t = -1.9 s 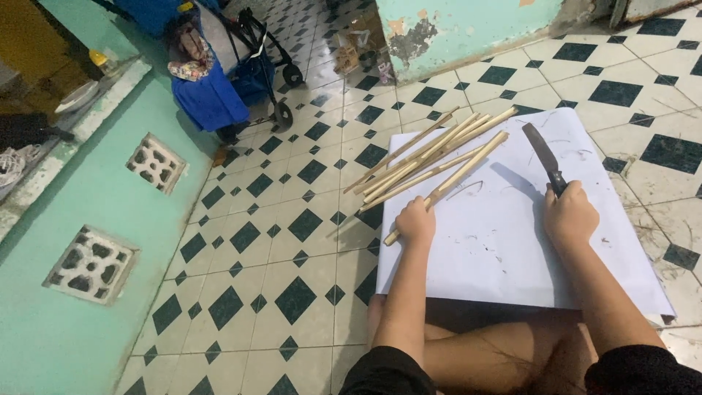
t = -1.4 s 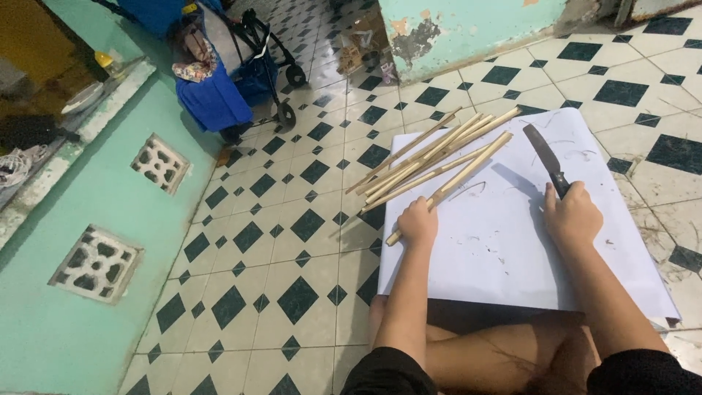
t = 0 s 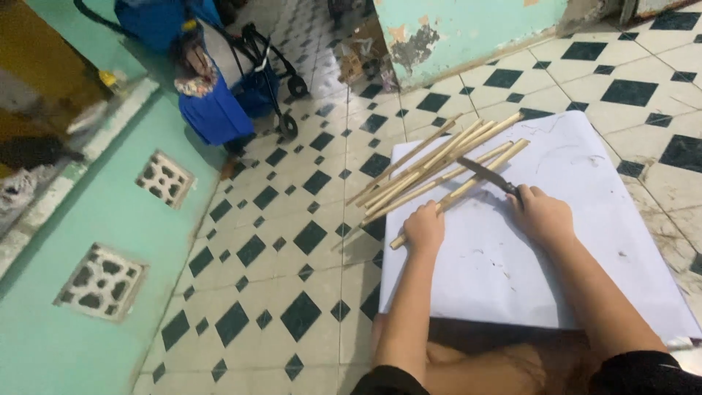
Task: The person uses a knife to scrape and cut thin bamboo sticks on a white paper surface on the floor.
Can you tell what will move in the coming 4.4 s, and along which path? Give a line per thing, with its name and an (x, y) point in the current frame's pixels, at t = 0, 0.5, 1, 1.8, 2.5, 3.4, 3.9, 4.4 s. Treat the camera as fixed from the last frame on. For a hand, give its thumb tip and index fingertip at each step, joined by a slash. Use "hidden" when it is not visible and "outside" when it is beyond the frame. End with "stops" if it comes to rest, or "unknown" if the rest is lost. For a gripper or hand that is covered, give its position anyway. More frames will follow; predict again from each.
knife with black handle: (491, 178) (459, 186) (494, 163) (464, 183) (473, 185) (470, 187) (506, 149) (462, 176)
flat bamboo stick: (461, 192) (465, 188) (459, 171) (462, 171) (480, 178) (475, 169) (463, 164) (463, 168)
left hand: (439, 215)/(433, 212) (441, 210)/(437, 216) (437, 198)/(434, 206) (437, 197)/(434, 204) (442, 204)/(439, 209) (440, 205)/(436, 208) (432, 202)/(429, 194) (432, 203)/(428, 197)
right hand: (510, 198)/(522, 197) (479, 201)/(487, 197) (507, 186)/(517, 183) (485, 201)/(494, 199) (505, 202)/(510, 193) (504, 206)/(509, 191) (501, 185)/(521, 182) (483, 198)/(493, 192)

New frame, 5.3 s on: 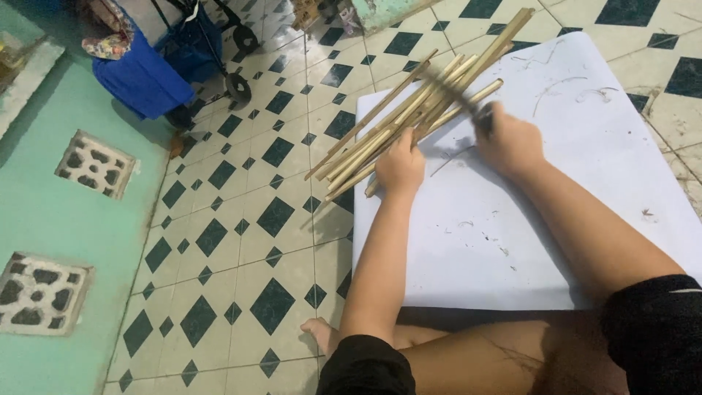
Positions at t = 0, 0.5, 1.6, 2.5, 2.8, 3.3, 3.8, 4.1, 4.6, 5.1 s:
knife with black handle: (455, 97) (449, 119) (456, 100) (447, 120) (449, 115) (446, 102) (480, 66) (473, 78) (457, 86) (476, 85)
left hand: (411, 149)/(411, 133) (410, 150)/(408, 153) (411, 147)/(412, 131) (412, 145)/(412, 149) (411, 149)/(411, 154) (408, 144)/(404, 131) stops
right hand: (480, 131)/(492, 117) (494, 118)/(498, 110) (485, 131)/(494, 124) (487, 131)/(493, 127) (484, 128)/(489, 128) (467, 122)/(477, 127) (490, 99)/(505, 115) (483, 106)/(503, 110) (479, 119)/(496, 124) (500, 107)/(516, 109)

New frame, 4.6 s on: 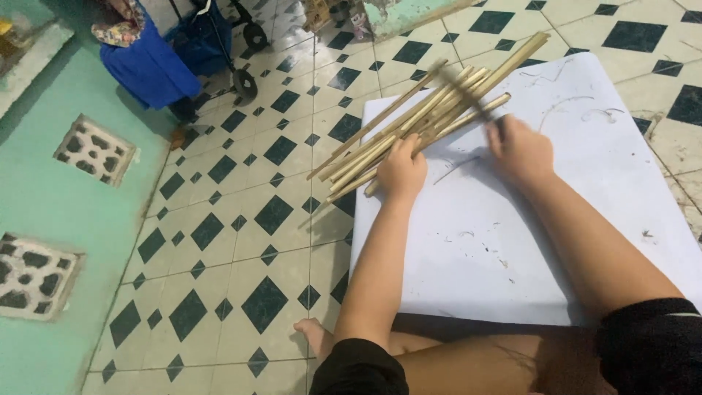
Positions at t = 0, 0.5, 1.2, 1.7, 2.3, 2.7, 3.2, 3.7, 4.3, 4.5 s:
knife with black handle: (469, 97) (489, 96) (511, 77) (481, 106) (467, 122) (521, 85) (469, 124) (528, 87) (507, 87) (479, 116)
flat bamboo stick: (456, 113) (460, 109) (465, 111) (466, 113) (474, 128) (458, 113) (464, 112) (460, 108) (469, 119) (468, 122)
left hand: (416, 151)/(417, 138) (419, 156)/(419, 136) (421, 156)/(421, 139) (420, 158)/(422, 147) (439, 157)/(431, 164) (426, 150)/(420, 167) (426, 150)/(422, 167) (429, 149)/(422, 141) (444, 151)/(428, 155) (445, 151)/(427, 161)
right hand: (490, 130)/(506, 135) (511, 119)/(528, 122) (521, 111)/(536, 115) (513, 136)/(522, 124) (507, 141)/(520, 131) (534, 128)/(545, 124) (509, 141)/(518, 135) (530, 122)/(539, 122) (527, 127)/(536, 129) (518, 137)/(520, 134)

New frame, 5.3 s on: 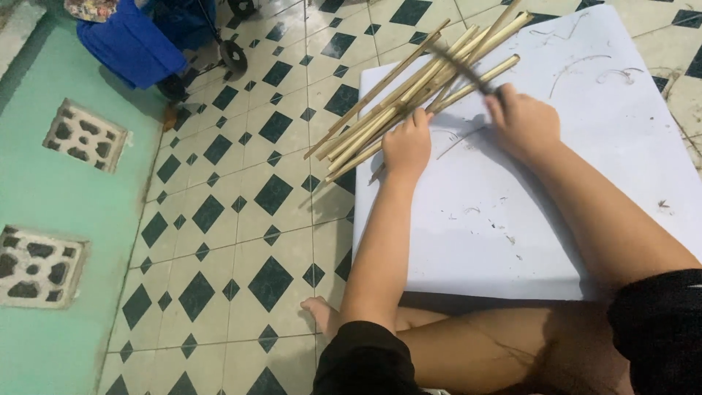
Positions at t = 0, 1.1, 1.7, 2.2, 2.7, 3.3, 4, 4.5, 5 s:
knife with black handle: (466, 72) (480, 70) (481, 76) (458, 83) (466, 74) (465, 80) (441, 101) (442, 100) (445, 92)
flat bamboo stick: (450, 87) (475, 81) (465, 80) (461, 77) (459, 80) (459, 83) (455, 82) (452, 84) (452, 87)
right hand: (489, 102)/(504, 101) (518, 94)/(526, 91) (522, 99)/(527, 93) (499, 110)/(506, 100) (509, 112)/(511, 101) (517, 107)/(517, 97) (496, 121)/(495, 110) (471, 124)/(490, 114) (481, 114)/(493, 112)

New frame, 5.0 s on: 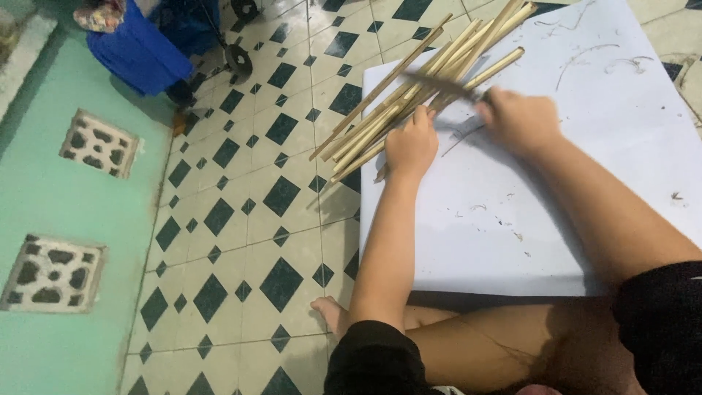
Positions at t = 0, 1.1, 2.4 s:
knife with black handle: (445, 87) (459, 84) (448, 105)
right hand: (483, 109)/(495, 105) (487, 109)/(504, 111) (478, 123)/(496, 126)

